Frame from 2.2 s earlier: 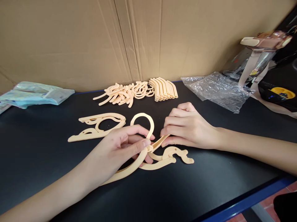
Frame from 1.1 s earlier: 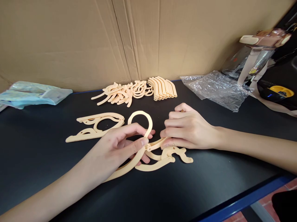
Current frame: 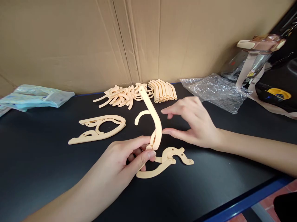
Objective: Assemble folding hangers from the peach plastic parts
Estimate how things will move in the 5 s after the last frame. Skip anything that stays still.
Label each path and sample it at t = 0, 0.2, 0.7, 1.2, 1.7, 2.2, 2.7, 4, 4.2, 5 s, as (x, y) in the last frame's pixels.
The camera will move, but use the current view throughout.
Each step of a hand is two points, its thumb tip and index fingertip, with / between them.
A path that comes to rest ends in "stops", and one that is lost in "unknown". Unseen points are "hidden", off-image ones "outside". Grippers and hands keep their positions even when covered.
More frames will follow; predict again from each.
peach folding hanger with hook: (154, 133) (156, 131) (165, 125) (168, 126) (167, 126) (169, 124) (169, 123) (165, 127) stops
peach S-shaped hanger clip: (164, 165) (164, 165) (164, 165) (164, 165) (169, 167) (152, 144) (156, 154) (145, 156) (147, 156) (147, 161)
left hand: (154, 149)/(152, 159) (154, 151)/(156, 161) (147, 145)/(153, 142) (149, 147)/(159, 138) (161, 176)/(156, 179) (134, 142)/(137, 152) (158, 156)/(151, 162) (156, 157)/(142, 164) (156, 158)/(141, 166) (152, 158)/(142, 165)
right hand: (162, 132)/(162, 114) (163, 144)/(152, 133) (162, 138)/(168, 120) (164, 125)/(170, 120) (169, 139)/(168, 130) (169, 142)/(171, 137) (159, 157)/(167, 153) (163, 154)/(162, 152) (163, 154)/(163, 153) (163, 159)/(162, 152)

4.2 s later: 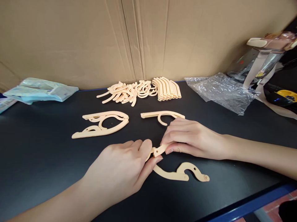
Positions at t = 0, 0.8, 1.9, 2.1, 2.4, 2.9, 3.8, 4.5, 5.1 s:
peach folding hanger with hook: (169, 126) (169, 127) (182, 132) (180, 132) (174, 132) (173, 133) (170, 130) (160, 136) (155, 136)
peach S-shaped hanger clip: (149, 154) (149, 158) (149, 139) (149, 142) (143, 135) (150, 137) (149, 134) (156, 119) (152, 116)
left hand: (159, 156)/(143, 163) (155, 155)/(145, 162) (148, 153)/(167, 156) (145, 145)/(163, 137) (156, 150)/(152, 125) (152, 150)/(160, 129) (147, 140)/(152, 131) (156, 151)/(161, 134) (157, 150)/(158, 130)
right hand: (166, 152)/(166, 151) (166, 157)/(165, 150) (174, 114)/(170, 107) (176, 114)/(170, 106) (178, 115)/(170, 109) (176, 116)/(170, 111) (169, 119)/(168, 115) (173, 128)/(163, 127) (169, 158)/(163, 141)

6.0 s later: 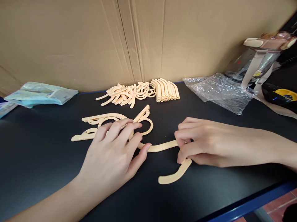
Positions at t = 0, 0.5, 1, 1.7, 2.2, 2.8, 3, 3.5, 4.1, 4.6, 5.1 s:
peach folding hanger with hook: (146, 134) (146, 129) (140, 131) (141, 130) (140, 129) (140, 127) (140, 128) (140, 128) (142, 129) (149, 126) (155, 131)
peach S-shaped hanger clip: (145, 115) (147, 115) (147, 115) (147, 113) (147, 111) (146, 109) (145, 108) (145, 109) (145, 110) (145, 106) (147, 106)
peach S-shaped hanger clip: (184, 166) (192, 150) (195, 126) (191, 122) (188, 130) (190, 135) (190, 137) (191, 144) (190, 128) (176, 134) (181, 142)
left hand: (144, 142)/(139, 142) (153, 148)/(153, 137) (173, 143)/(173, 146) (173, 142)/(169, 150) (174, 142)/(169, 151) (174, 143)/(179, 140) (173, 143)/(179, 141) (173, 145)/(178, 142) (171, 148)/(176, 155) (177, 149)/(179, 150) (132, 133)/(142, 127)
right hand: (186, 156)/(186, 167) (183, 141)/(198, 135) (192, 132)/(190, 129) (188, 127)/(191, 131) (185, 133)/(195, 139) (187, 142)/(196, 145) (188, 144)/(194, 145) (190, 149)/(194, 149) (188, 145)/(180, 127) (192, 167)/(182, 141) (192, 153)/(178, 147)

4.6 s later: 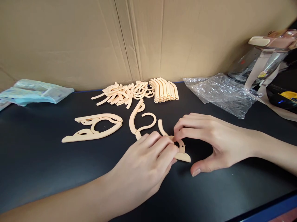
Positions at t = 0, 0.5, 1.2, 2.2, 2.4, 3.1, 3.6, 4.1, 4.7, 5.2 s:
peach folding hanger with hook: (144, 128) (150, 135) (163, 158) (157, 148) (156, 148) (148, 150) (95, 123) stops
peach S-shaped hanger clip: (141, 108) (142, 108) (147, 145) (141, 151) (141, 150) (133, 158) (77, 129) (77, 132) (81, 131) (80, 130)
peach S-shaped hanger clip: (173, 139) (177, 148) (169, 132) (146, 135) (147, 136) (106, 125) (81, 118) (81, 120) (86, 120) (85, 119)
left hand: (173, 156)/(175, 156) (124, 136)/(135, 130) (132, 147)/(145, 140) (145, 156)/(135, 154) (146, 158)/(144, 144) (140, 161)/(146, 131) (89, 126)/(89, 108) (89, 130)/(92, 111) (88, 138)/(92, 109) (86, 138)/(90, 110)
right hand: (188, 176)/(179, 146) (189, 159)/(173, 153) (182, 136)/(173, 132) (175, 168)/(163, 138) (175, 166)/(163, 136) (179, 163)/(165, 132) (175, 150)/(164, 132) (176, 150)/(165, 132) stops

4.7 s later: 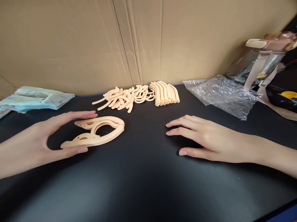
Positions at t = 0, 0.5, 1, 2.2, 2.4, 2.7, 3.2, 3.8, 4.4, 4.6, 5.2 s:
peach S-shaped hanger clip: (84, 138) (82, 137) (82, 137) (81, 136) (81, 134) (82, 133) (80, 133) stops
peach S-shaped hanger clip: hidden hidden hidden hidden hidden hidden hidden hidden hidden (131, 98) (151, 119)
left hand: (90, 145)/(93, 114) (88, 145)/(91, 115) (87, 144)/(89, 113) (83, 141)/(83, 110) (85, 139)/(85, 110) (85, 136)/(86, 109) (92, 130)/(90, 102) (146, 159)/(157, 148) (145, 160)/(156, 149) (145, 161)/(155, 149) (144, 157)/(154, 148)
right hand: (179, 153)/(167, 137) (180, 153)/(168, 138) (180, 154)/(169, 137) (181, 153)/(168, 137) (180, 154)/(168, 138) (180, 153)/(168, 138) (180, 154)/(168, 138) (136, 101)/(139, 101) (128, 97)/(133, 100) (132, 96)/(136, 100) (169, 118)/(176, 123)

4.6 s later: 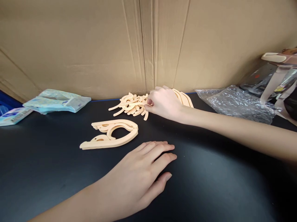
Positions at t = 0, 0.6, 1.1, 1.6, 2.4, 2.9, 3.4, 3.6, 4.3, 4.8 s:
peach S-shaped hanger clip: (148, 105) (170, 128) (176, 156) stops
peach S-shaped hanger clip: hidden (146, 109) (146, 109) (145, 109) (165, 127) (176, 160) (173, 159) (170, 157) stops
peach hanger hook: hidden hidden hidden hidden hidden (157, 105) (153, 105) (153, 105) (169, 131) (179, 148)
left hand: (169, 173)/(177, 160) (167, 168)/(176, 159) (168, 166)/(179, 164) (167, 168)/(175, 170) (164, 163)/(174, 167) (160, 156)/(175, 151) (159, 158)/(173, 149) (161, 156)/(172, 144) (154, 151)/(167, 142) (155, 153)/(167, 143)
right hand: (149, 103)/(152, 107) (189, 127)/(196, 133) (174, 149)/(186, 152) (146, 113)/(151, 118) (179, 137)/(185, 143) (177, 134)/(183, 137) (154, 100)/(155, 104) (155, 104)/(156, 107) (177, 137)/(180, 139) (192, 111)/(189, 112)

